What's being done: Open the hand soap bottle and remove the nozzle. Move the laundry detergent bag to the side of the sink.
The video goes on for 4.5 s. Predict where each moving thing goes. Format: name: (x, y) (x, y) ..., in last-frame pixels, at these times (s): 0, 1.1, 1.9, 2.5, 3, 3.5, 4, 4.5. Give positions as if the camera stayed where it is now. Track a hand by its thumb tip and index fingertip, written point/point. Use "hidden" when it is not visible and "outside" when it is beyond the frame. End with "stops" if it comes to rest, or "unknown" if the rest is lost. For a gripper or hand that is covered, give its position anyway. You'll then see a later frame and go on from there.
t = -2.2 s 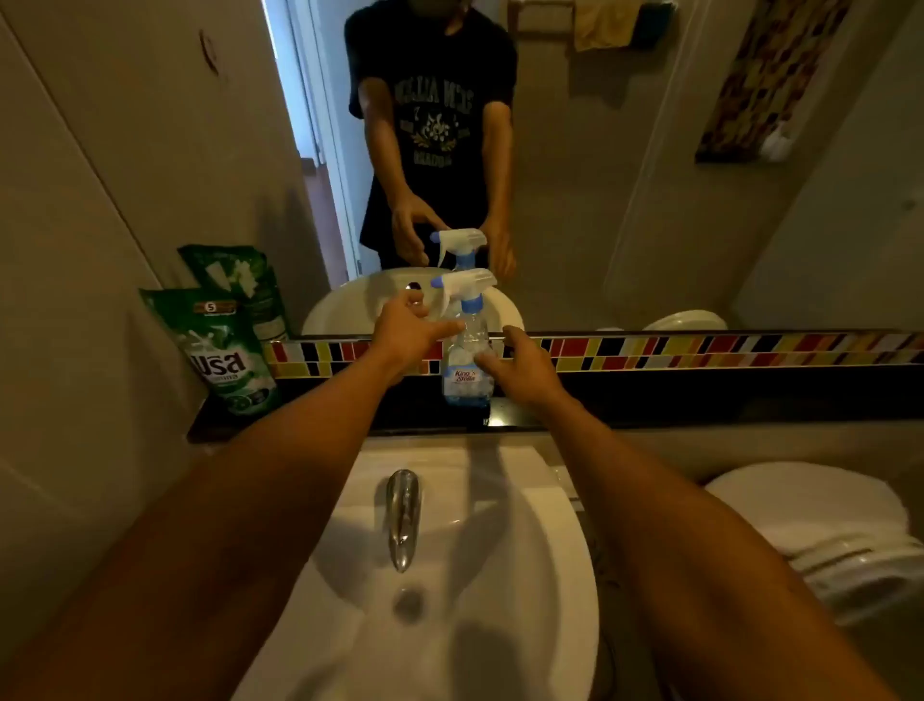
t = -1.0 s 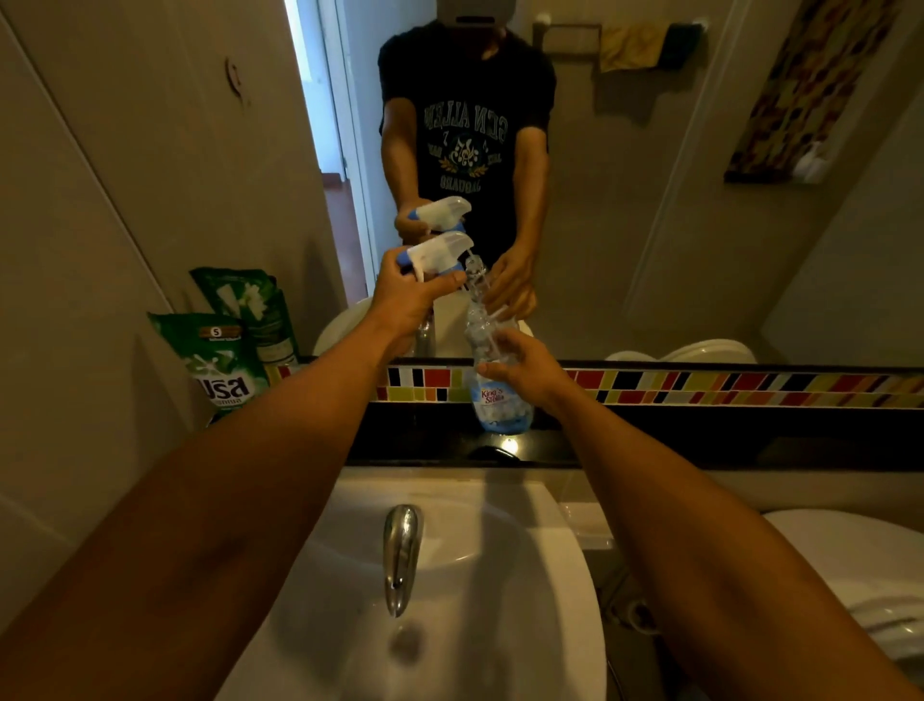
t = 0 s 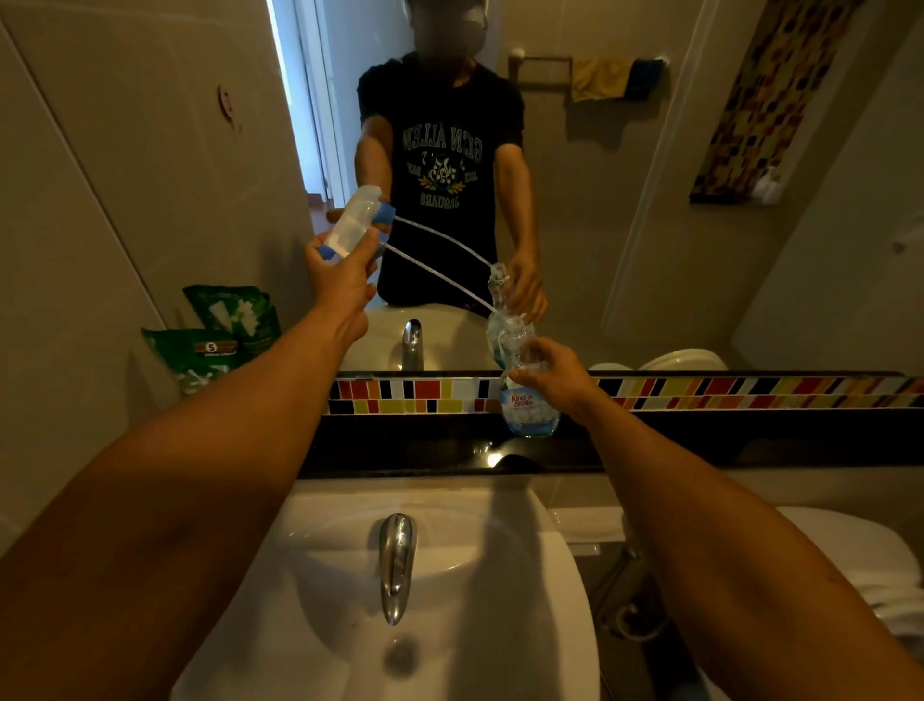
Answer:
white and blue spray nozzle: (352, 230) (355, 376) (378, 435) stops
clear bottle with blue label: (525, 386) (482, 403) (452, 409) (452, 390) stops
green laundry detergent pouch: (196, 364) (196, 364) (196, 364) (196, 364) (196, 364) (202, 391) (219, 386) (236, 388)
left hand: (374, 232)/(341, 234) (359, 383)/(360, 377) (364, 446)/(359, 446) (371, 441)/(354, 427) (270, 452)/(251, 423) (181, 393)/(178, 379) (168, 368)/(187, 360) (172, 365)/(182, 369)
right hand: (512, 373)/(516, 349) (481, 389)/(484, 366) (453, 398)/(457, 373) (462, 391)/(489, 367) (374, 429)/(392, 405) (276, 408)/(290, 381) (249, 391)/(248, 384) (277, 383)/(267, 381)

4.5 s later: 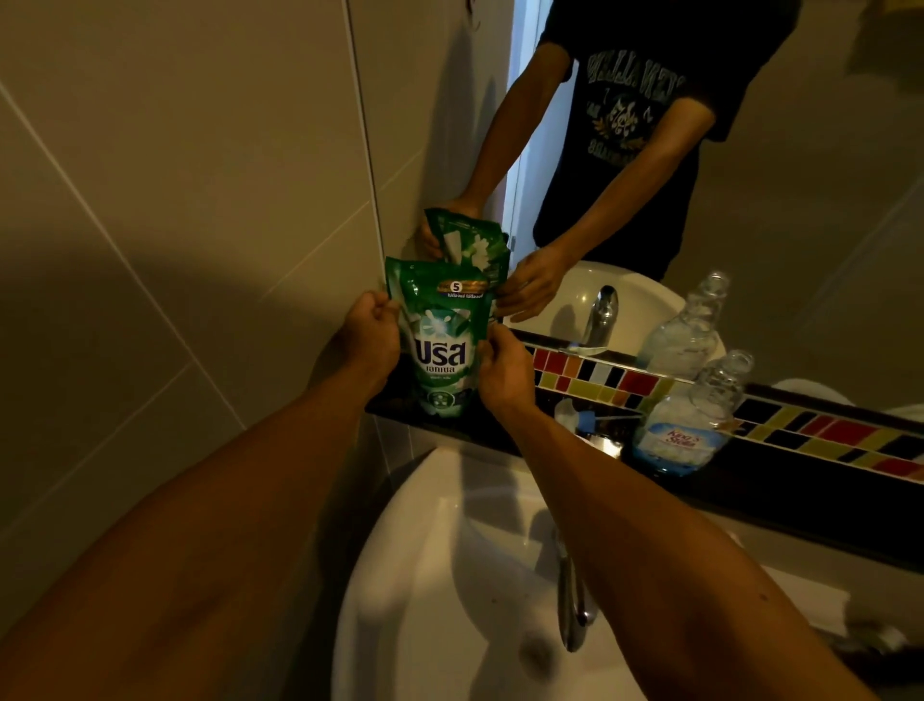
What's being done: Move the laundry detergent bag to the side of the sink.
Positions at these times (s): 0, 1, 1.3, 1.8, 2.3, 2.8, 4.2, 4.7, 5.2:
green laundry detergent pouch: (442, 338) (611, 358) (620, 365) (620, 368) (617, 370) (614, 365) (607, 353) stops
left hand: (392, 302)/(399, 307) (599, 291)/(608, 296) (637, 289)/(642, 279) (648, 290)/(664, 276) (660, 297)/(668, 276) (676, 292)/(682, 271) (658, 278)/(666, 254) stops
right hand: (487, 343)/(475, 337) (687, 398)/(676, 400) (695, 403)/(689, 405) (694, 413)/(689, 415) (690, 418)/(693, 406) (689, 417)/(688, 404) (676, 409)/(686, 398) stops

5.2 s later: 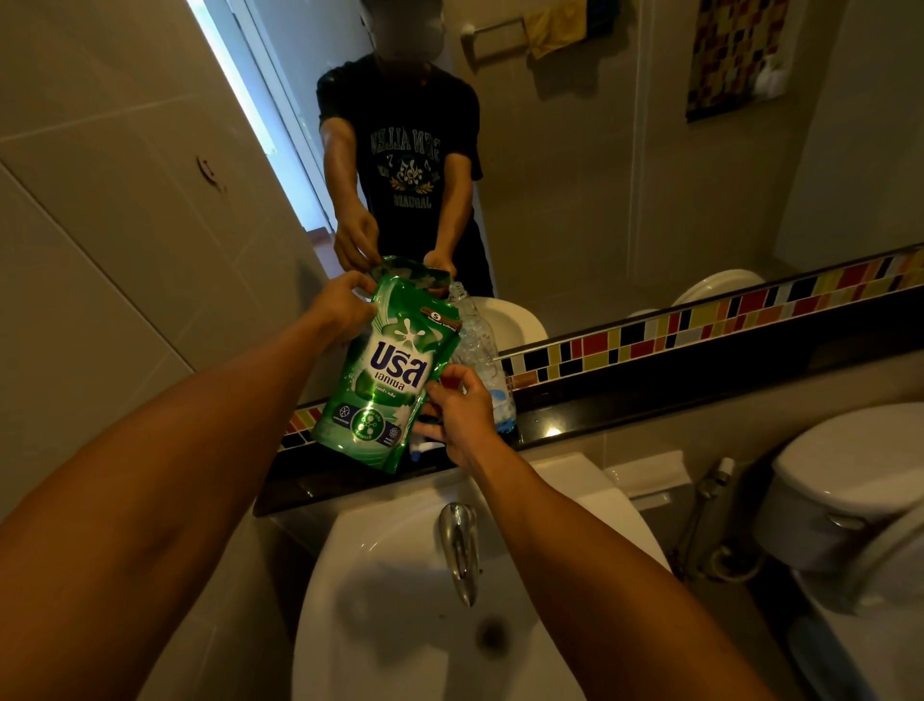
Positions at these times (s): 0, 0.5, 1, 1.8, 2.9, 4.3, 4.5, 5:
left hand: (374, 307)/(376, 291) (373, 305)/(374, 289) (372, 305)/(374, 288) (372, 306)/(375, 289) (370, 302)/(374, 285) (371, 300)/(374, 283) (372, 306)/(374, 290) (364, 336)/(365, 326)

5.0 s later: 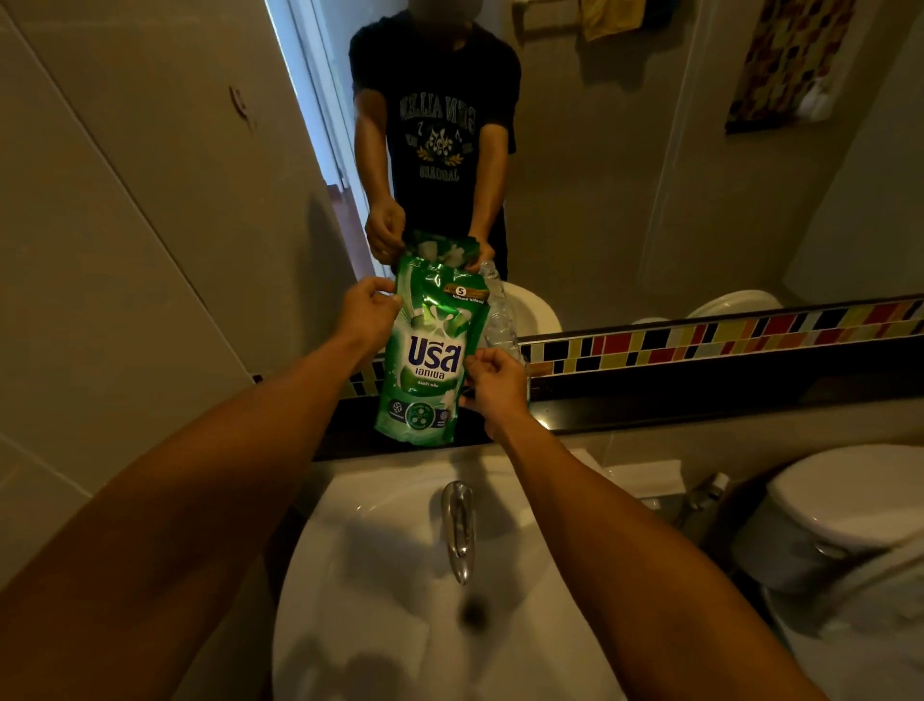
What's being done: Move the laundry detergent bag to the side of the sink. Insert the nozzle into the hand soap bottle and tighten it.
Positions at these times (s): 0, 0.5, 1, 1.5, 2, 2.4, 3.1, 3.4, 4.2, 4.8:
white and blue spray nozzle: (429, 413) (429, 413) (429, 413) (429, 413) (429, 413) (429, 413) (429, 413) (430, 403) (405, 387) (326, 303)
clear bottle with blue label: (502, 340) (502, 340) (502, 340) (502, 340) (502, 340) (502, 340) (502, 340) (500, 375) (506, 373) (546, 383)
green laundry detergent pouch: (432, 351) (364, 370) (276, 376) (273, 382) (276, 382) (275, 384) (267, 374) stops
left hand: (395, 301)/(396, 291) (315, 341)/(316, 334) (225, 360)/(225, 354) (225, 373)/(230, 368) (228, 373)/(227, 361) (294, 409)/(265, 401) (427, 410)/(408, 399) (435, 402)/(417, 397) (415, 394)/(402, 395) (334, 310)/(335, 302)
right hand: (469, 361)/(467, 364) (413, 366)/(409, 369) (331, 368)/(327, 370) (328, 374)/(322, 375) (326, 378)/(322, 369) (364, 402)/(377, 368) (495, 402)/(518, 375) (492, 371)/(520, 333) (493, 354)/(501, 333) (520, 354)/(530, 337)

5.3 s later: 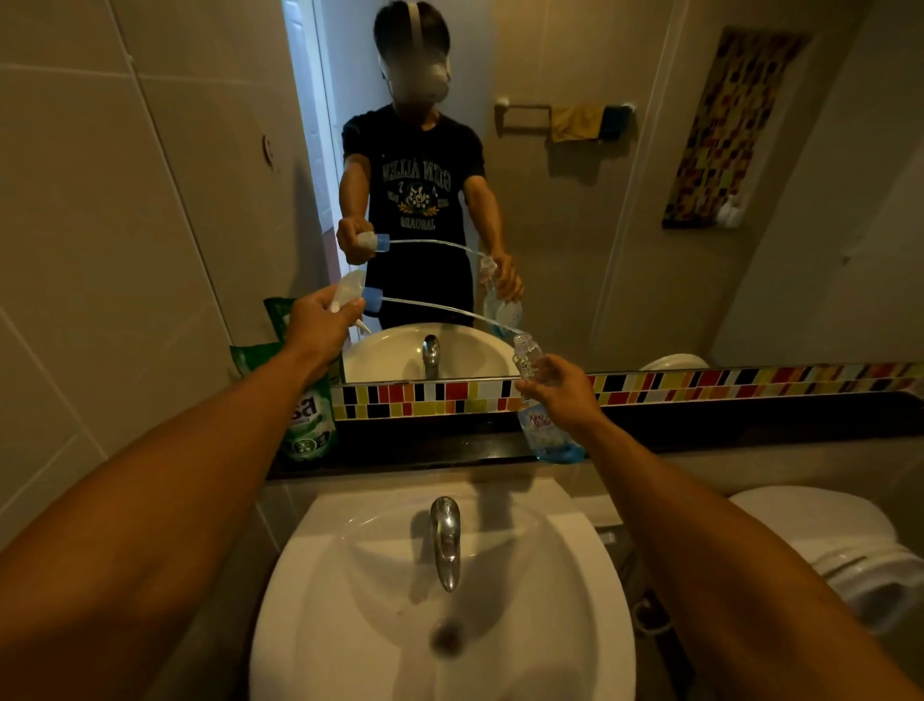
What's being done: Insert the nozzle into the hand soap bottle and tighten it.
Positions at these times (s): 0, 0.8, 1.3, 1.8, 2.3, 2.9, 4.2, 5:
white and blue spray nozzle: (354, 295) (428, 306) (436, 313) (437, 304) (441, 300) (435, 299) stops
clear bottle with blue label: (546, 409) (499, 407) (483, 414) (473, 414) stops
left hand: (358, 300)/(354, 289) (434, 322)/(424, 288) (439, 333)/(437, 293) (453, 327)/(432, 278) (451, 324)/(432, 280) (446, 325)/(428, 283) (438, 317)/(417, 283) (443, 317)/(421, 287)
right hand: (517, 382)/(530, 364) (466, 386)/(478, 360) (450, 381)/(457, 362) (444, 375)/(449, 361) stops

